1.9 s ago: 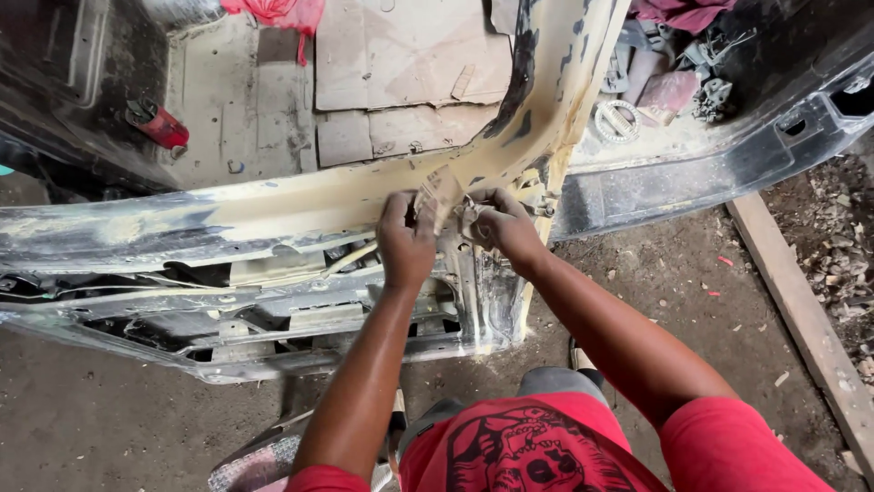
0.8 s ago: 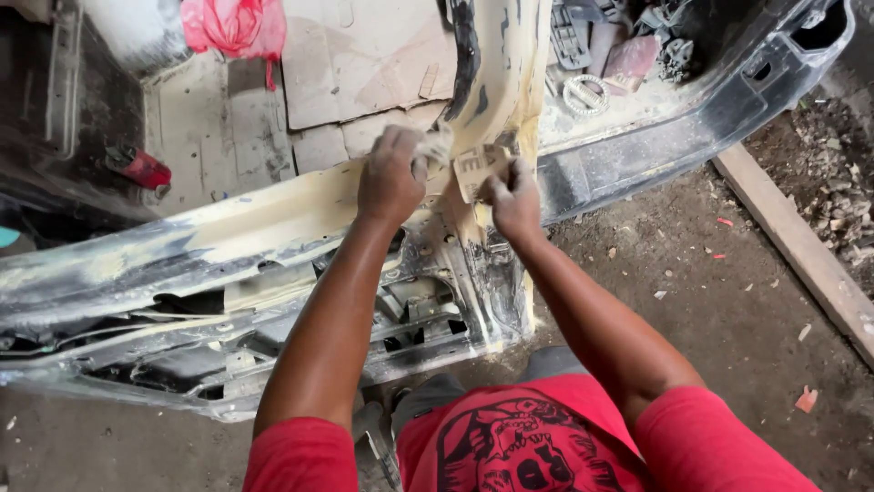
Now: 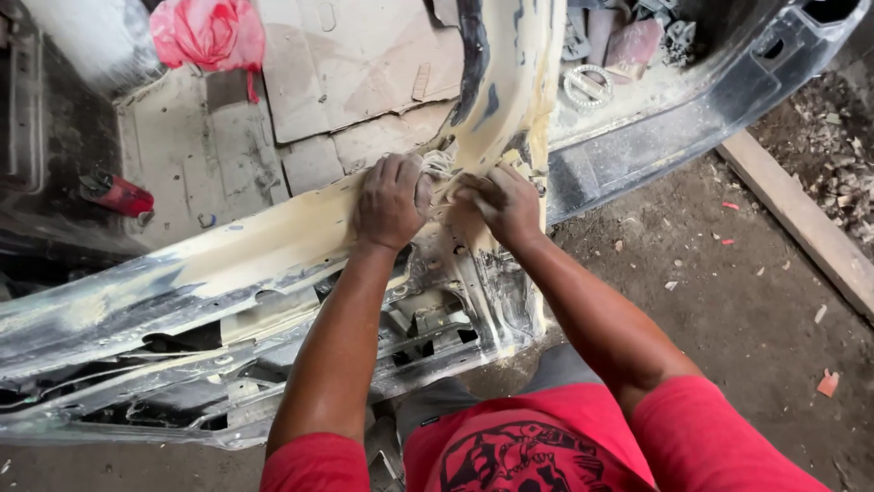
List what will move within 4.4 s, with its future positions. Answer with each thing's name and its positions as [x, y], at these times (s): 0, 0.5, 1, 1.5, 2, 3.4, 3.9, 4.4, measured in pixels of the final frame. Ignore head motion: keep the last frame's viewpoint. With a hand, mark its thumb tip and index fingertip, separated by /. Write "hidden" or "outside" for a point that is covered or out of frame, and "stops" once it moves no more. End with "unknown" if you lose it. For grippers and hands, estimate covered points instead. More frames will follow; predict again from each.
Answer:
folded brown sandpaper: [468, 195] [466, 203] [468, 216] [462, 200] [450, 199] [463, 208] [464, 222] [447, 214]
dusty off-white rag: [434, 167] [430, 163] [432, 168] [418, 160] [424, 169] [416, 163] [419, 168] [401, 169]
left hand: [424, 176]/[414, 159] [424, 180]/[414, 160] [421, 177]/[411, 155] [414, 179]/[404, 161] [424, 184]/[406, 153] [417, 181]/[400, 150] [414, 180]/[398, 149] [394, 176]/[380, 151]
right hand: [465, 190]/[475, 186] [461, 205]/[477, 196] [459, 204]/[473, 196] [463, 212]/[475, 198] [449, 202]/[462, 189] [458, 209]/[470, 194] [456, 213]/[463, 201] [454, 212]/[459, 202]

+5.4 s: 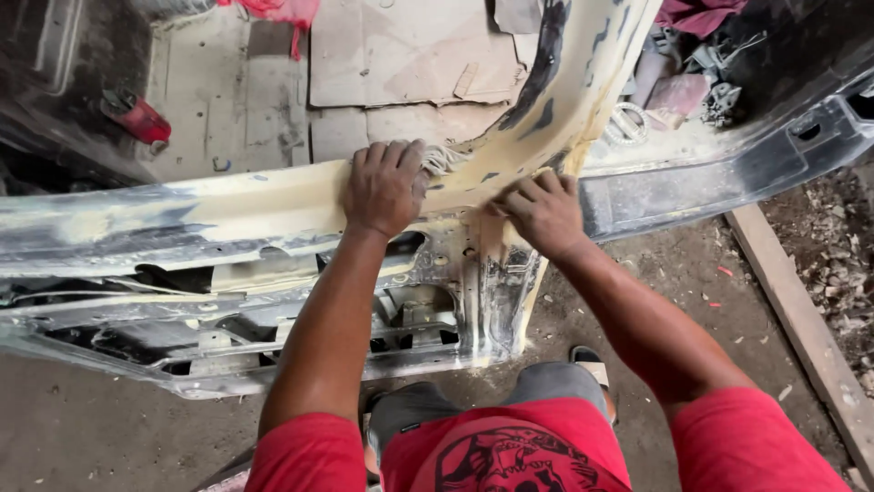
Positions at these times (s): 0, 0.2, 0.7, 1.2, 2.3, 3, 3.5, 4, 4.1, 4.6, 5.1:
folded brown sandpaper: [497, 209] [469, 211] [496, 212] [442, 208] [485, 210] [493, 208] [460, 213] [469, 211] [497, 216] [469, 219] [493, 232]
right hand: [494, 210]/[499, 204] [477, 210]/[480, 204] [493, 209]/[494, 201] [456, 212]/[451, 200] [496, 215]/[498, 208] [499, 215]/[498, 212] [472, 217]/[471, 209] [485, 218]/[485, 211] [493, 214]/[492, 209] [478, 215]/[479, 212] [505, 219]/[505, 219]

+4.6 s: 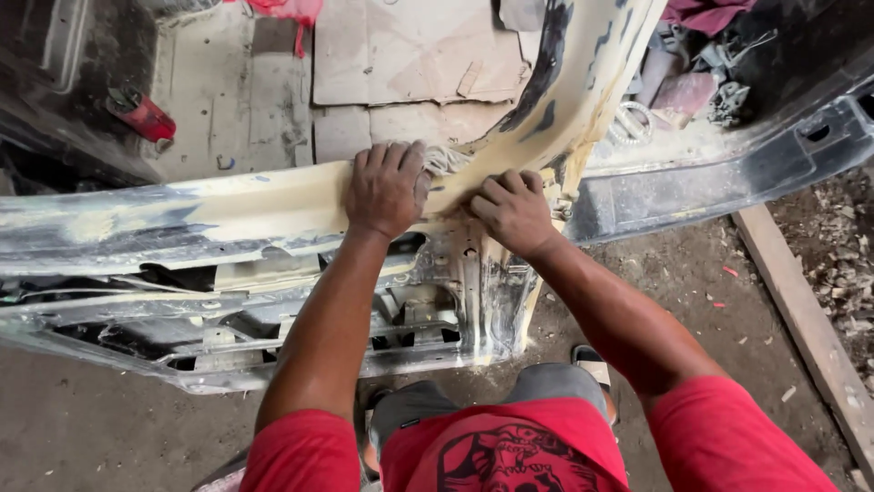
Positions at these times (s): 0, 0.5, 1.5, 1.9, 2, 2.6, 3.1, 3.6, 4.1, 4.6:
folded brown sandpaper: [468, 210] [493, 223] [495, 199] [493, 205] [470, 204] [500, 191] [564, 180] [548, 197] [537, 193] [516, 244]
dusty off-white rag: [437, 160] [435, 161] [434, 157] [436, 162] [436, 157] [347, 194] [420, 182] [467, 167] [303, 212] [402, 220]
left hand: [424, 174]/[419, 139] [423, 175]/[419, 142] [419, 173]/[412, 140] [420, 178]/[415, 145] [422, 178]/[416, 146] [343, 211]/[334, 177] [396, 187]/[409, 170] [504, 196]/[511, 178] [327, 230]/[292, 206] [498, 242]/[528, 240]
right hand: [477, 206]/[479, 203] [505, 210]/[505, 210] [495, 210]/[499, 205] [485, 207]/[487, 201] [480, 207]/[481, 201] [490, 193]/[504, 178] [580, 172]/[589, 182] [556, 192]/[568, 194] [545, 191]/[544, 180] [520, 223]/[511, 232]

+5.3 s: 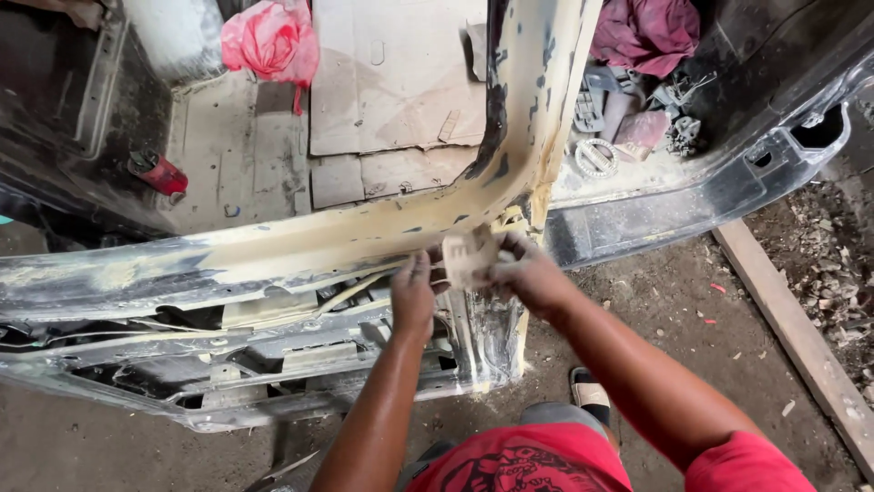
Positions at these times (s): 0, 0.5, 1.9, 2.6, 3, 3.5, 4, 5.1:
folded brown sandpaper: [467, 257] [452, 235] [466, 216] [438, 228] [428, 228] [459, 208] [496, 200] [478, 197]
dusty off-white rag: [500, 260] [468, 254] [505, 244] [495, 252] [491, 250] [500, 238] hidden hidden
left hand: [425, 255]/[432, 252] [487, 261]/[441, 222] [486, 227]/[488, 200] [464, 236]/[464, 208] [446, 236]/[452, 211] [486, 228]/[486, 202] [513, 213]/[515, 182] [505, 215]/[509, 191]
right hand: [487, 277]/[482, 251] [464, 256]/[467, 255] [501, 243]/[495, 243] [507, 250]/[502, 241] [501, 246]/[497, 243] [501, 245]/[496, 243] [504, 260]/[498, 247] [501, 252]/[499, 250]

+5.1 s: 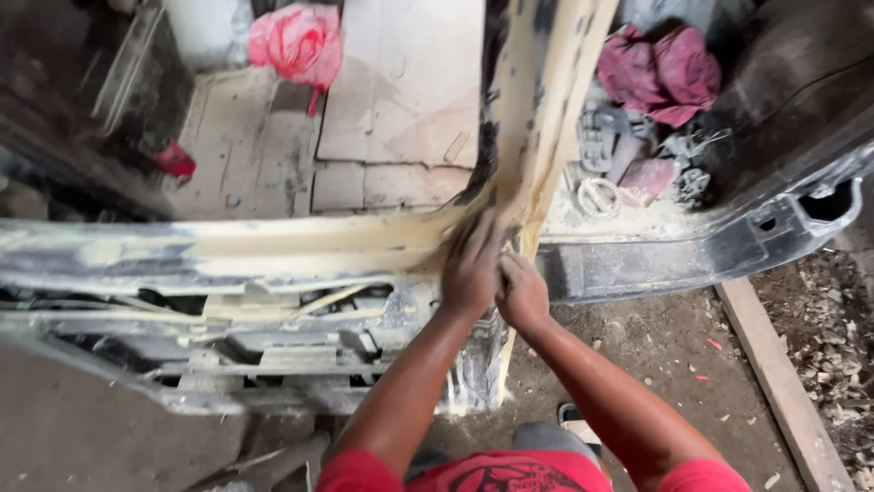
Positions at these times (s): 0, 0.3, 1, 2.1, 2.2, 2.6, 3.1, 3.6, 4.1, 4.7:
folded brown sandpaper: [475, 221] [423, 257] [457, 225] [397, 256] [368, 253] [420, 247] [455, 236] [462, 214] [297, 237] [205, 228]
dusty off-white rag: hidden [483, 274] [499, 268] [482, 274] [475, 272] [476, 274] [524, 244] [468, 178] [362, 231] [291, 234]
left hand: [501, 243]/[507, 220] [449, 276]/[457, 254] [480, 239]/[474, 214] [403, 266]/[417, 248] [384, 273]/[390, 248] [443, 261]/[452, 239] [481, 251]/[480, 229] [471, 245]/[480, 218] [297, 257]/[303, 228] [206, 247]/[206, 226]
right hand: [495, 279]/[494, 276] [497, 276]/[492, 268] [492, 278]/[488, 273] [494, 278]/[490, 269] [493, 276]/[487, 267] [489, 269]/[485, 260] [528, 235]/[517, 225] [477, 187]/[461, 170] [368, 247]/[353, 232] [287, 236]/[286, 234]

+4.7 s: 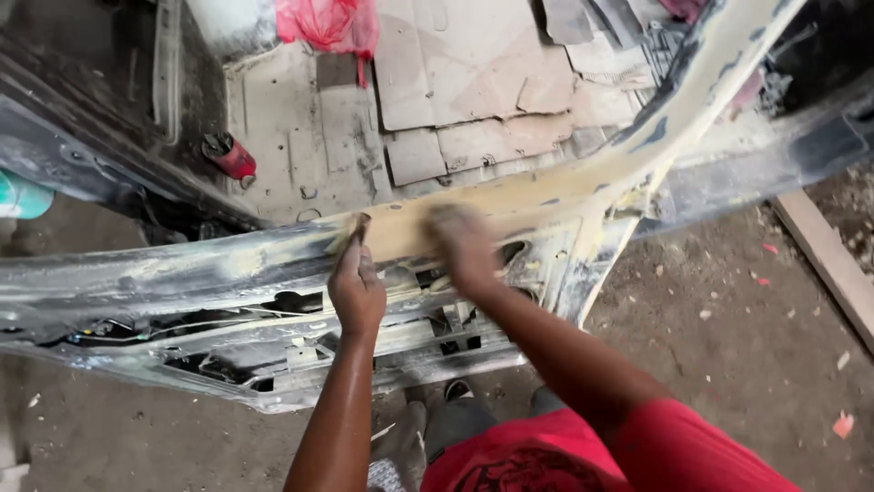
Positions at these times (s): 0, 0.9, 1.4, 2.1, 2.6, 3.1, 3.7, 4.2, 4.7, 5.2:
folded brown sandpaper: [361, 231] [303, 249] [353, 251] [387, 247] [496, 232] [636, 195] [649, 209] [647, 181] [579, 207] [576, 226]
dusty off-white rag: [440, 224] [569, 189] [653, 167] [679, 140] [626, 171] [649, 173] [674, 175] [738, 15] [588, 215] [589, 202]
left hand: [366, 250]/[361, 229] [308, 267]/[305, 247] [354, 261]/[354, 236] [386, 261]/[388, 231] [490, 242]/[502, 220] [638, 212]/[641, 190] [650, 217]/[651, 218] [645, 201]/[648, 176] [581, 231]/[577, 210] [573, 253]/[578, 227]
right hand: [440, 227]/[430, 224] [324, 259]/[310, 241] [658, 178]/[647, 163] [687, 144]/[702, 125] [653, 183]/[639, 156] [633, 219]/[617, 201] [700, 188]/[666, 169] [773, 55]/[744, 22] [588, 216]/[572, 219] [565, 238]/[574, 202]

